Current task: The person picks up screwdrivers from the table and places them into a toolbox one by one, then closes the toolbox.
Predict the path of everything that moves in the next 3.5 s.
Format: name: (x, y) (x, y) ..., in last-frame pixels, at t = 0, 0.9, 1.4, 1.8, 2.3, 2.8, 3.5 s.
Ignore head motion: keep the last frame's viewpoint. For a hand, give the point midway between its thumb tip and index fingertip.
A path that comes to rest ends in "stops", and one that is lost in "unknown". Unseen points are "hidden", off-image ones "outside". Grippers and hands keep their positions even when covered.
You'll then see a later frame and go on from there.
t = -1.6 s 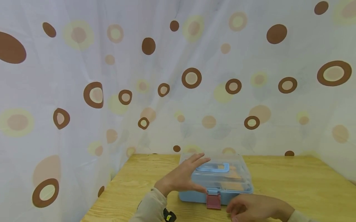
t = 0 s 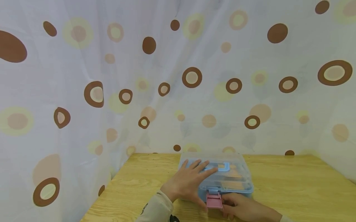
pink toolbox latch: (214, 202) (215, 195) (214, 192) stops
left hand: (216, 185) (217, 179) stops

